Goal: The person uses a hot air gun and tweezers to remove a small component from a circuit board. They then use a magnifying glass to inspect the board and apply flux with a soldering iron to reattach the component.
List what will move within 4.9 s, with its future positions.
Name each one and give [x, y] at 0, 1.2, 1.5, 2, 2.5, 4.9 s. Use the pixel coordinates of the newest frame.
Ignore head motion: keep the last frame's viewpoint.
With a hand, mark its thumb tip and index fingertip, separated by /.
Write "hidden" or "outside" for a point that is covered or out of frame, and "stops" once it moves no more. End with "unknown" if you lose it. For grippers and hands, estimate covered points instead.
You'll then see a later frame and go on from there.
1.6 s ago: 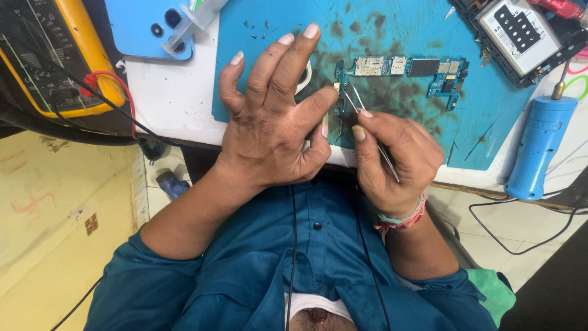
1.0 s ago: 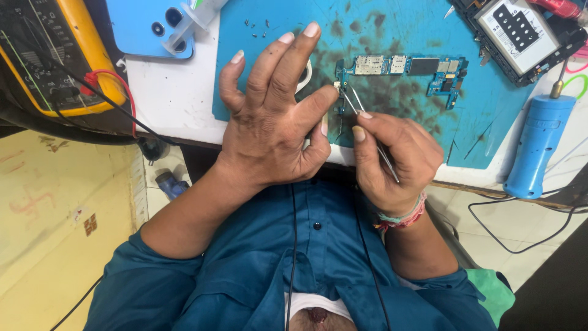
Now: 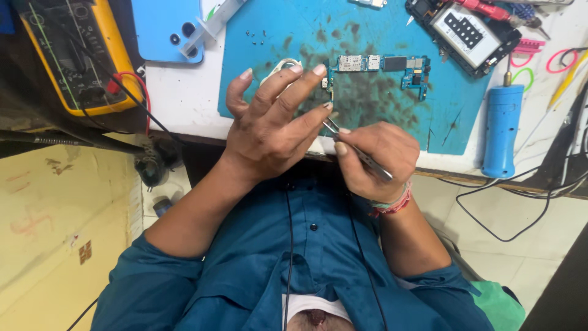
metal tweezers: [360, 153] [399, 106] [394, 98] [395, 100] [370, 111] [540, 78]
white flux syringe: [215, 22] [302, 64] [301, 64] [300, 63] [266, 23] [267, 25]
left hand: [321, 119]/[324, 107] [299, 75]/[309, 48] [297, 77]/[310, 51] [296, 73]/[305, 47] [287, 72]/[288, 52] unknown
right hand: [347, 137]/[351, 130] [393, 110]/[402, 95] [387, 101]/[395, 86] [388, 101]/[396, 88] [357, 106]/[364, 100] [503, 110]/[545, 100]

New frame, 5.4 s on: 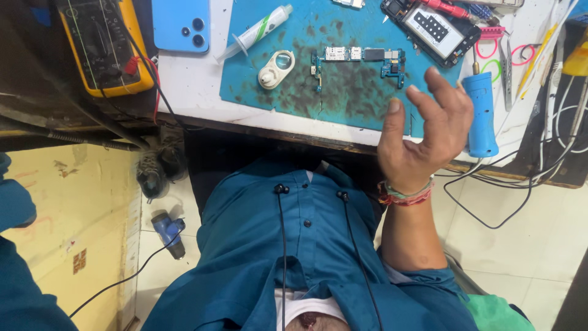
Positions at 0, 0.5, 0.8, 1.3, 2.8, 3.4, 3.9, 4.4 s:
black soldering iron: hidden hidden [401, 87] [395, 145] [387, 98] [528, 78] [520, 75] [513, 50]
white folding magnifier loupe: [276, 70] [276, 70] [276, 70] [276, 70] [276, 70] [270, 46] stops
right hand: [395, 100]/[412, 91] [344, 115]/[365, 93] [395, 100]/[405, 86] [390, 140]/[396, 131] [379, 95]/[393, 82] [525, 58]/[536, 38] [523, 66]/[529, 55] [524, 39]/[520, 27]

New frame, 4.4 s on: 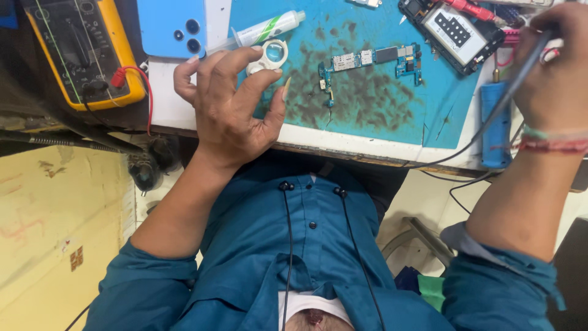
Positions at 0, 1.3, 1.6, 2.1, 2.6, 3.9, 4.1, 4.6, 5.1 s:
black soldering iron: [526, 68] [409, 139] [389, 131] [379, 146] [371, 150] stops
blue precision screwdriver: [508, 14] [356, 101] [280, 110] [281, 104] stops
left hand: [278, 92]/[275, 75] [339, 150]/[342, 122] [314, 116]/[309, 102] [308, 102]/[302, 86] [306, 103]/[299, 89] stops
right hand: [538, 57]/[536, 45] [394, 128]/[399, 128] [365, 144]/[379, 114] [362, 126]/[374, 115] [351, 131]/[362, 127] [351, 130]/[359, 124] stops

